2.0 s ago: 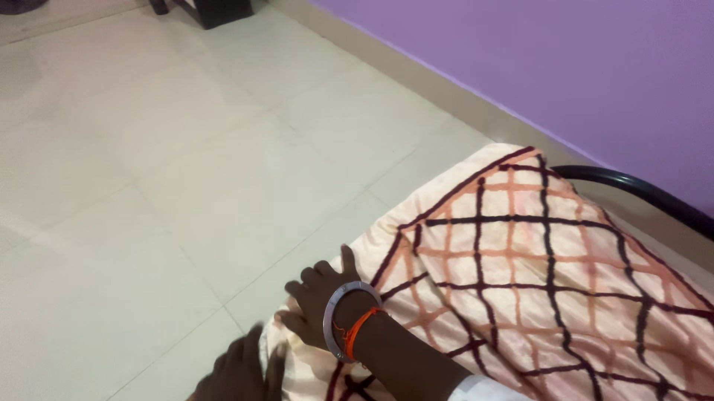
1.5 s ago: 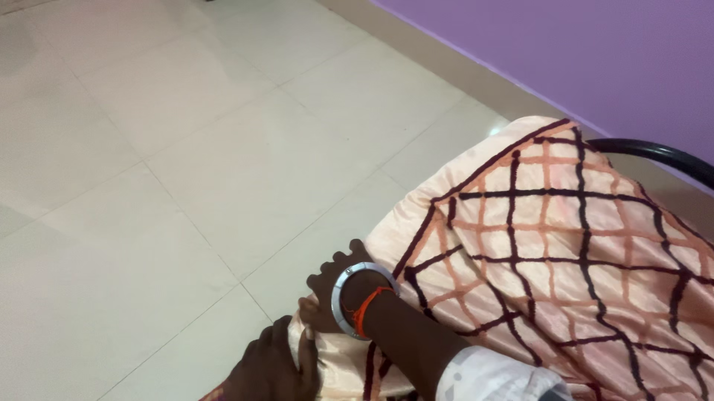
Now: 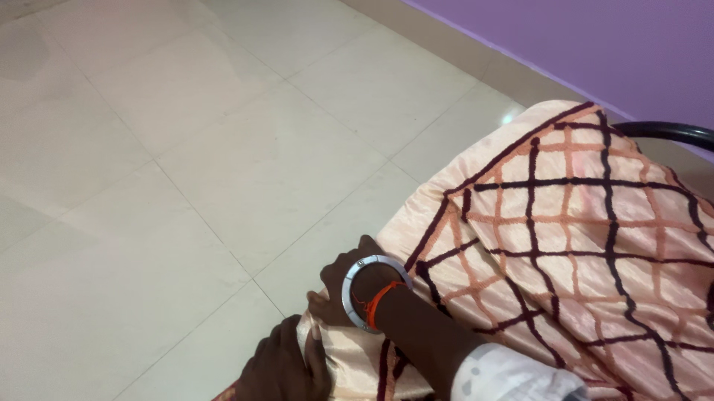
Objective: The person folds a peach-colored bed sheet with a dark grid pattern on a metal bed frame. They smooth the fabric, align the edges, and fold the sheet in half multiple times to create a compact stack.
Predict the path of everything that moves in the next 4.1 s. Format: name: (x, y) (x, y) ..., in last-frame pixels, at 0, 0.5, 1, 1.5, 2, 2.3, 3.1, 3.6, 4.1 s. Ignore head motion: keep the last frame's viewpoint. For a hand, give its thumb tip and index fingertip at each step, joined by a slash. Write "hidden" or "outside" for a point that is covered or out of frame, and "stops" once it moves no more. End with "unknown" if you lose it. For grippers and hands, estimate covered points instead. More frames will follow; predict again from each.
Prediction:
peach bed sheet with dark grid pattern: (558, 284) (541, 280) (537, 283) (553, 299) (531, 288) (541, 291) (538, 294) (538, 297) (588, 314)
left hand: (315, 336)/(296, 315) (314, 330)/(287, 312) (318, 331)/(282, 307) (309, 323)/(277, 307) (282, 311)/(258, 323) (265, 297)/(250, 323) (271, 298)/(256, 323) (264, 320)/(257, 330) (313, 314)/(297, 270)
right hand: (311, 302)/(356, 303) (312, 293)/(341, 282) (306, 286)/(333, 279) (305, 290)/(320, 262) (292, 283)/(313, 263) (291, 288)/(310, 268) (289, 291)/(309, 273) (290, 291)/(310, 273) (383, 313)/(368, 263)

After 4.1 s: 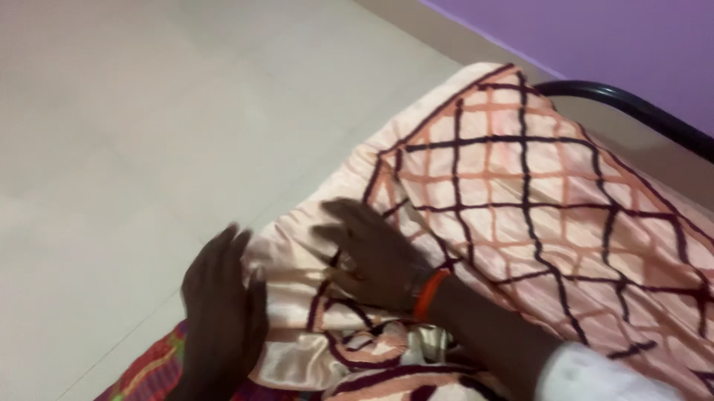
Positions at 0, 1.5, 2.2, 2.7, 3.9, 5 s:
peach bed sheet with dark grid pattern: (513, 267) (539, 237) (550, 246) (524, 256) (601, 318) (557, 331)
left hand: (260, 278)/(244, 237) (406, 270)/(401, 229) (408, 267)/(404, 215) (407, 262)/(403, 222) (431, 335)/(453, 315) outside
right hand: (332, 276)/(318, 230) (426, 263)/(432, 221) (430, 236)/(439, 201) (432, 232)/(438, 200) (456, 311)/(467, 298) (471, 384)/(510, 394)

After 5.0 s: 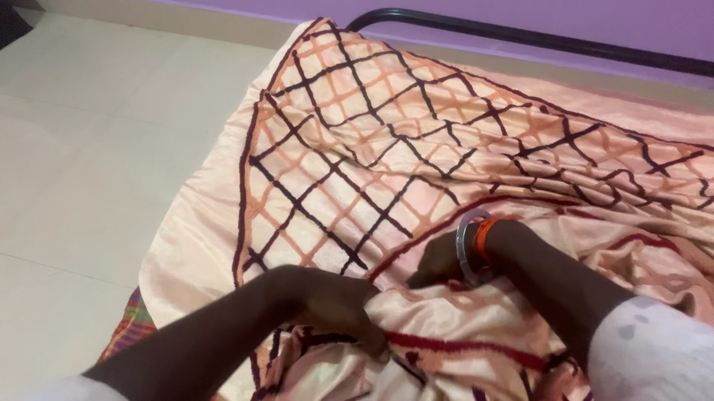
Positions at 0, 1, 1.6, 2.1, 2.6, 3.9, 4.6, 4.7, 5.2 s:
peach bed sheet with dark grid pattern: (446, 212) (455, 220) (445, 229) (454, 229) (445, 208) (406, 189) (413, 182) (407, 183) (428, 218)
left hand: (378, 361)/(376, 341) (408, 290)/(400, 251) (406, 314)/(393, 255) (424, 324)/(405, 256) (440, 283)/(411, 248) (358, 255)/(344, 214) (367, 257)/(350, 212) (363, 255)/(347, 211) (363, 297)/(358, 260)
right hand: (410, 286)/(444, 284) (431, 288)/(423, 277) (426, 294)/(419, 244) (443, 340)/(436, 289) (438, 261)/(442, 218) (364, 237)/(356, 203) (370, 234)/(365, 198) (368, 233)/(364, 199) (372, 282)/(367, 239)

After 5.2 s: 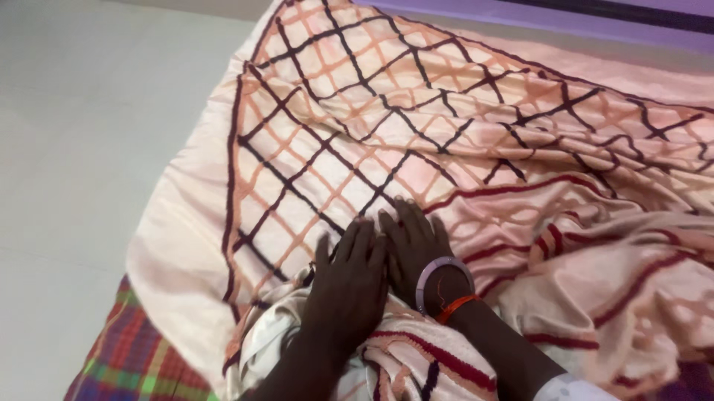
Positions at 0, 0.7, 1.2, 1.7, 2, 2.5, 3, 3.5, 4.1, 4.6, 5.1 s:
peach bed sheet with dark grid pattern: (446, 195) (499, 235) (515, 241) (518, 244) (520, 272) (585, 370) outside (558, 386) (555, 367) (516, 323) (521, 342)
left hand: (385, 272)/(379, 236) (344, 293)/(326, 309) outside/(394, 361) outside/(417, 365) (399, 379)/(392, 357) outside/(232, 390) outside outside outside outside outside
right hand: (388, 257)/(383, 216) (429, 305)/(448, 254) (427, 316)/(433, 289) (434, 317)/(435, 299) (446, 348)/(451, 326) outside outside outside outside outside outside

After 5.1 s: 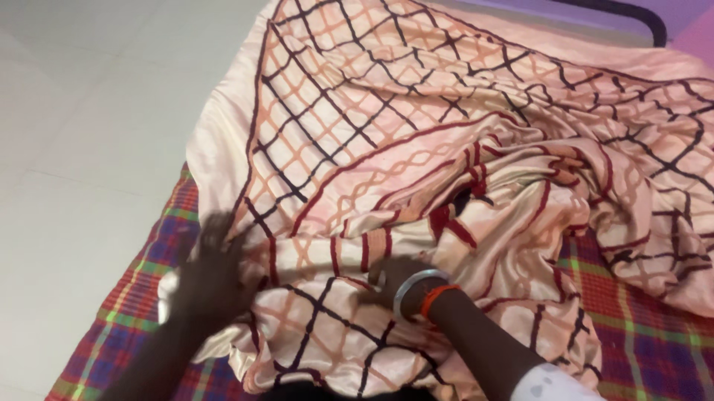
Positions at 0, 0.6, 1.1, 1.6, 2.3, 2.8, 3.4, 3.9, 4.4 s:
peach bed sheet with dark grid pattern: (435, 189) (429, 173) (419, 178) (413, 180) (400, 182) (402, 177) (395, 156) (367, 150) (364, 142)
left hand: (254, 277)/(246, 227) (314, 288)/(285, 232) (316, 287)/(287, 229) (321, 285)/(288, 228) (314, 282)/(281, 224) (261, 216)/(239, 184) (239, 188)/(211, 188) (176, 186)/(143, 185) (241, 187)/(217, 158)
right hand: (362, 305)/(373, 283) (386, 281)/(372, 226) (374, 272)/(371, 217) (377, 259)/(372, 215) (373, 252)/(365, 208) (373, 254)/(365, 207) (279, 235)/(263, 196) (234, 231)/(219, 205) (244, 227)/(245, 217)

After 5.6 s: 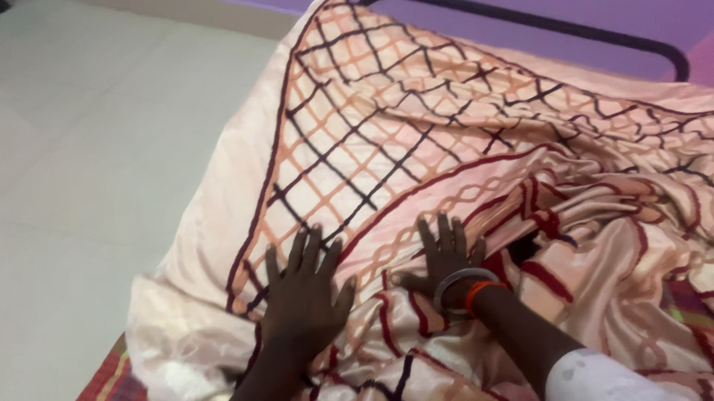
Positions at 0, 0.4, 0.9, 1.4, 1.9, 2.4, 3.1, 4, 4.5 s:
peach bed sheet with dark grid pattern: (446, 217) (460, 227) (494, 220) (521, 208) (528, 194) (532, 210) (516, 201) (530, 194) (544, 195)
left hand: (350, 283)/(333, 242) (347, 299)/(335, 253) (354, 297)/(345, 255) (390, 235)/(381, 221) (709, 341)/(697, 275) outside (630, 360)/(627, 308) (612, 368)/(604, 289) (642, 371)/(605, 292)
right hand: (394, 284)/(422, 220) (388, 299)/(422, 233) (447, 302)/(437, 244) (582, 261)/(627, 204) (637, 284)/(655, 269) (682, 359)/(665, 323) (616, 325)/(644, 280) (640, 365)/(649, 368) (656, 372)/(660, 363)

